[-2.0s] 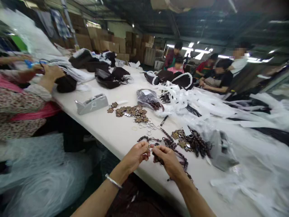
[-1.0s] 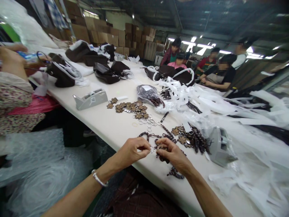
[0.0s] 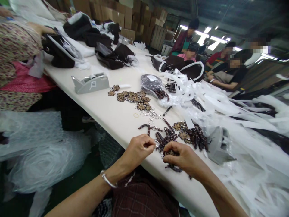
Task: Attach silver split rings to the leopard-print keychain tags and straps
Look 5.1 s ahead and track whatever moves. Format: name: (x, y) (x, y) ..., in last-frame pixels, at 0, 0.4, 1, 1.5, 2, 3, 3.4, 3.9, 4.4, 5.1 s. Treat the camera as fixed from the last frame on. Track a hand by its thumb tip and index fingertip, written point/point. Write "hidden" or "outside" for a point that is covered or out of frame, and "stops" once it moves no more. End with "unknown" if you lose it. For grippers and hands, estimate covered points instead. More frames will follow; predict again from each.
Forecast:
silver split ring: (156, 145) (157, 146) (157, 149) (157, 148) (157, 149) (135, 134) (131, 131) (131, 130) (133, 131) (129, 130)
leopard-print flower tag: (171, 156) (170, 154) (169, 152) (170, 150) (169, 151) (133, 138) (131, 133) (131, 132) (133, 134) (129, 132)
dark leopard-print strap: (146, 127) (146, 127) (146, 127) (146, 127) (146, 127) (146, 127) (146, 127) (146, 127) (148, 128) (150, 136)
left hand: (153, 146)/(156, 149) (154, 147)/(158, 149) (156, 150)/(159, 150) (155, 150)/(158, 151) (155, 150)/(158, 151) (135, 136)/(134, 137) (132, 133)/(131, 134) (131, 132)/(130, 133) (132, 133)/(132, 134) (129, 132)/(129, 133)
right hand: (164, 158)/(166, 154) (163, 153)/(164, 150) (160, 153)/(159, 151) (161, 151)/(160, 149) (160, 151)/(158, 150) (157, 137)/(154, 139) (154, 125)/(151, 126) (161, 126)/(159, 126) (156, 126)/(155, 129) (145, 123)/(143, 122)

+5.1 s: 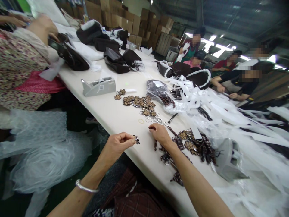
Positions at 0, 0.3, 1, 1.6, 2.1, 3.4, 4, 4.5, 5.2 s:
silver split ring: (136, 138) (137, 139) (142, 141) (145, 140) (146, 141) hidden hidden hidden hidden
leopard-print flower tag: (136, 140) (137, 141) (141, 142) (144, 141) (145, 143) (192, 148) stops
dark leopard-print strap: (155, 143) (157, 135) (158, 130) (159, 167) (155, 165) hidden hidden hidden hidden
leopard-print flower tag: hidden hidden hidden hidden hidden (147, 113) (147, 113) (150, 119) (160, 148)
left hand: (136, 140)/(135, 141) (137, 141)/(137, 142) (141, 143)/(141, 145) (143, 142)/(146, 144) (144, 143)/(147, 144) (140, 136)/(143, 133) (144, 120)/(146, 116) (147, 118)/(147, 120) (157, 148)/(156, 148)
right hand: (151, 130)/(149, 128) (163, 127)/(162, 122) (153, 144)/(153, 146) (150, 144)/(149, 145) (148, 144)/(147, 145) (197, 149)/(193, 146) (157, 152)/(156, 144) (157, 149)/(156, 142) (160, 145)/(159, 142)

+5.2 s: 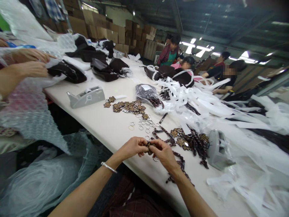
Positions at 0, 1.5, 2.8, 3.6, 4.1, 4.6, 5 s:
silver split ring: (155, 158) (151, 141) (149, 157) (143, 170) (142, 170) (139, 163) (139, 160)
leopard-print flower tag: (150, 148) (155, 158) (155, 158) (155, 158) (155, 158) (153, 156) (152, 158)
left hand: (148, 149)/(148, 149) (150, 140)/(149, 142) (149, 155)/(150, 154) (142, 176)/(144, 179) (140, 174)/(144, 177) (138, 166)/(138, 170) (138, 163)/(138, 166)
right hand: (150, 146)/(149, 143) (158, 147)/(157, 143) (150, 156)/(151, 161) (145, 168)/(146, 175) (145, 167)/(146, 173) (151, 157)/(150, 154) (150, 159)/(150, 158)

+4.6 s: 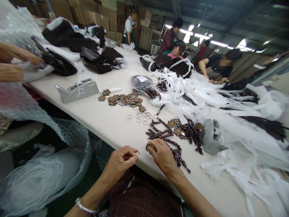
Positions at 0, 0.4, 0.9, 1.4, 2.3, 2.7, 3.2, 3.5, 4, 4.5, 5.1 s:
silver split ring: (137, 154) (137, 151) (143, 153) (142, 153) (141, 152) (144, 151) (147, 149) (147, 148) (148, 149) (158, 133) hidden
leopard-print flower tag: (151, 146) (150, 149) (156, 162) (150, 162) (141, 148) (144, 153) (147, 152) (147, 152) (149, 156) (155, 138) hidden
dark leopard-print strap: hidden hidden hidden hidden (169, 159) (168, 163) (162, 167) (160, 164) (157, 156) (164, 152) (198, 143)
left hand: (136, 157)/(136, 160) (136, 154)/(136, 157) (141, 156)/(142, 158) (140, 156)/(141, 158) (140, 155)/(139, 158) (143, 155)/(142, 158) (146, 153)/(146, 154) (145, 152)/(146, 155) (146, 153)/(147, 156) (156, 138)/(157, 139) (160, 152)/(163, 153)
right hand: (148, 148)/(147, 145) (148, 150)/(148, 149) (150, 155)/(151, 154) (143, 157)/(145, 157) (167, 140)/(166, 141) (166, 148)/(165, 149) (149, 152)/(146, 151) (151, 150)/(147, 149) (152, 150)/(147, 147) (162, 135)/(158, 134) (201, 124)/(203, 119)

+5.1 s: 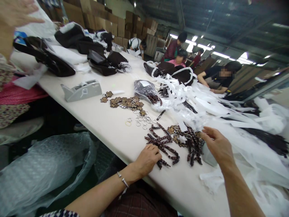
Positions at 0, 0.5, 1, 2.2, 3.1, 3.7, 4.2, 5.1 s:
bunch of dark leopard-print straps: (163, 145) (156, 141) (155, 139) (152, 138) (151, 140) (150, 136) stops
silver split ring: hidden hidden hidden hidden hidden (134, 128) (142, 138) (141, 146)
left hand: (158, 158)/(161, 160) (145, 148)/(151, 147) (141, 150)/(150, 145) (143, 123)/(144, 123) (134, 130)/(135, 131) (134, 130)/(135, 132) (141, 138)/(141, 140) (141, 145)/(140, 145)
right hand: (201, 132)/(202, 127) (154, 143)/(155, 135) (167, 127)/(167, 125) (159, 136)/(161, 130) (159, 136)/(161, 130) (161, 133)/(162, 128) (143, 140)/(142, 142) (142, 146)/(140, 147)

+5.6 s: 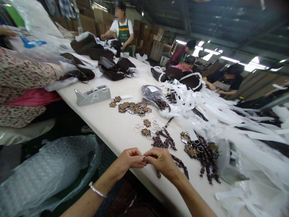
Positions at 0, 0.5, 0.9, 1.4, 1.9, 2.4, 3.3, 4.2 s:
silver split ring: (144, 158) (141, 152) (141, 151) (152, 155) (154, 160) (154, 161) (153, 162) (152, 161)
leopard-print flower tag: (146, 132) (144, 132) (150, 133) (164, 164) (162, 175) (162, 175) (161, 173) (153, 166)
left hand: (145, 158)/(142, 159) (142, 152)/(136, 155) (141, 152)/(137, 155) (151, 160)/(148, 160) (153, 161)/(154, 163) (151, 162)/(153, 165) (151, 162)/(151, 166) (150, 165)/(151, 167)
right hand: (145, 158)/(143, 158) (146, 134)/(141, 130) (150, 131)/(147, 127) (159, 155)/(158, 154) (157, 163)/(158, 164) (156, 164)/(158, 165) (156, 163)/(157, 164) (158, 164)/(153, 165)

